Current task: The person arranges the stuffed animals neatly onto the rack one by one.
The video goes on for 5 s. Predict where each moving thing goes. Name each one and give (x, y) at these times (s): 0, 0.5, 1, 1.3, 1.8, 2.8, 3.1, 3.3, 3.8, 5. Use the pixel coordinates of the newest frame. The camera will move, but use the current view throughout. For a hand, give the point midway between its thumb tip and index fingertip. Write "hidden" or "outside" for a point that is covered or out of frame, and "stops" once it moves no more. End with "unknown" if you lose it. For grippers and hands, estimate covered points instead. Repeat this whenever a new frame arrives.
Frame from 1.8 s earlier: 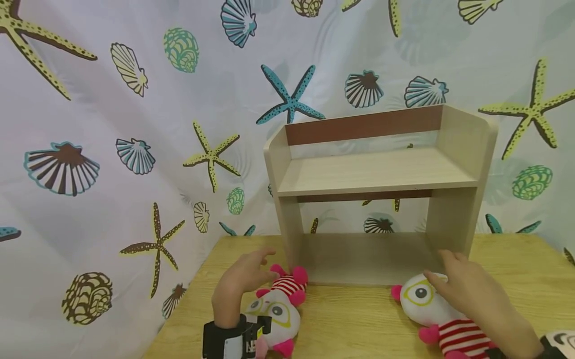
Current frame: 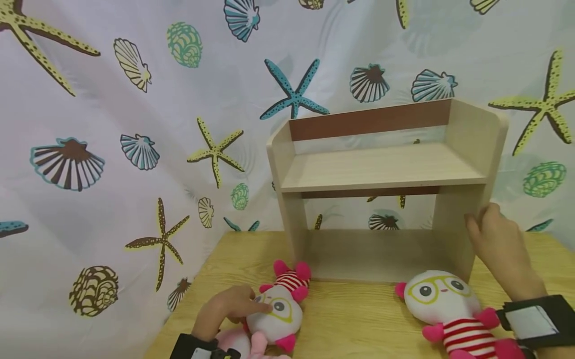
small panda plush with yellow glasses and striped shirt: (281, 303) (285, 306) (285, 304) (280, 298) (300, 283) (335, 276) (335, 275) (337, 268) (340, 248) (334, 235)
left hand: (266, 300) (273, 309) (271, 303) (268, 287) (281, 263) (324, 255) (322, 248) (324, 240) (328, 224) (326, 212)

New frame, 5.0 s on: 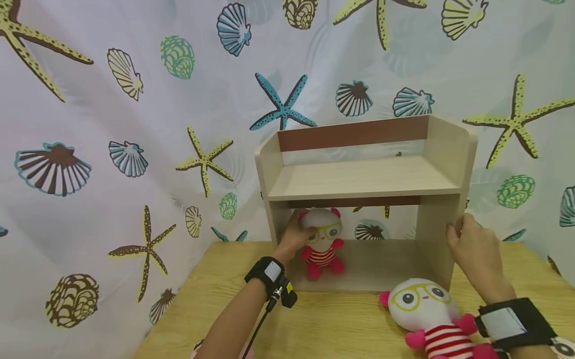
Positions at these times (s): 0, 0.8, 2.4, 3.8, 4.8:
small panda plush with yellow glasses and striped shirt: (321, 242) (315, 232) (309, 230) stops
pink hippo plush with striped shirt: (236, 356) (236, 356) (236, 356) (221, 358) (255, 331)
left hand: (313, 220) (309, 207) (250, 320) (221, 344) (262, 295)

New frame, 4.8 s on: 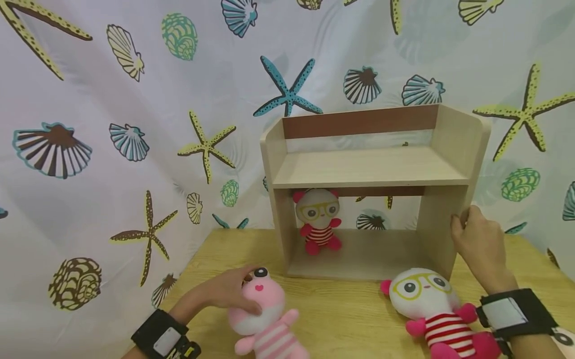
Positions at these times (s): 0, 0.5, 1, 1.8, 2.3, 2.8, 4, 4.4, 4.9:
pink hippo plush with striped shirt: (264, 320) (277, 315) (305, 297) (350, 248) (368, 235) (386, 226) (407, 223) stops
left hand: (265, 284) (278, 287) (299, 255) (341, 225) (361, 216) (374, 207) (393, 205) stops

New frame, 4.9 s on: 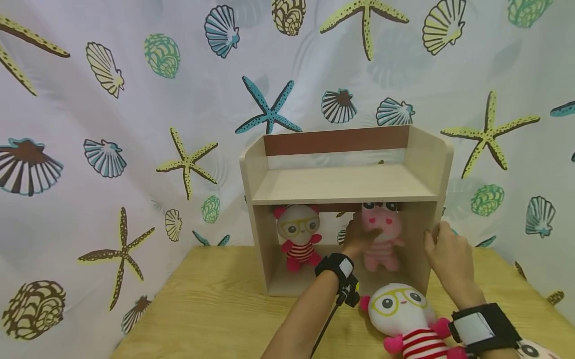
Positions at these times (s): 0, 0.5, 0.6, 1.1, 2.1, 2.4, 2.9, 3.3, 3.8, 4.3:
pink hippo plush with striped shirt: (382, 235) (381, 235) (381, 235) (378, 235) (366, 236) (357, 239) stops
left hand: (371, 218) (368, 218) (368, 218) (362, 218) (359, 230) (353, 233) (328, 234) (309, 231) (280, 224) (260, 214)

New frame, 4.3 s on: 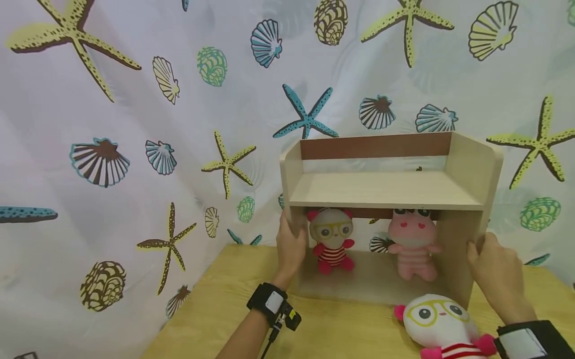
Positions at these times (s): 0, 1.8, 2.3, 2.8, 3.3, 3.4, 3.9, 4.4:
large panda plush with yellow glasses and striped shirt: (446, 335) hidden (450, 342) (440, 315) (428, 284) (423, 272) (398, 221) (369, 188)

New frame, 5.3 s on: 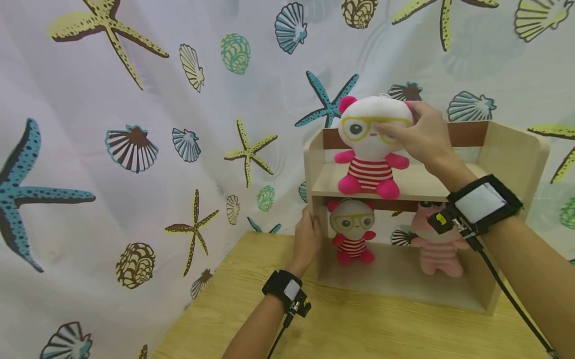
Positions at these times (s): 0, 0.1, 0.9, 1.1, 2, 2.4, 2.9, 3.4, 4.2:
large panda plush with yellow glasses and striped shirt: (373, 148) (370, 146) (357, 135) (356, 137) stops
right hand: (384, 119) (381, 118) (365, 111) (363, 112) (358, 115) (361, 114) (370, 112) (394, 114) (421, 142)

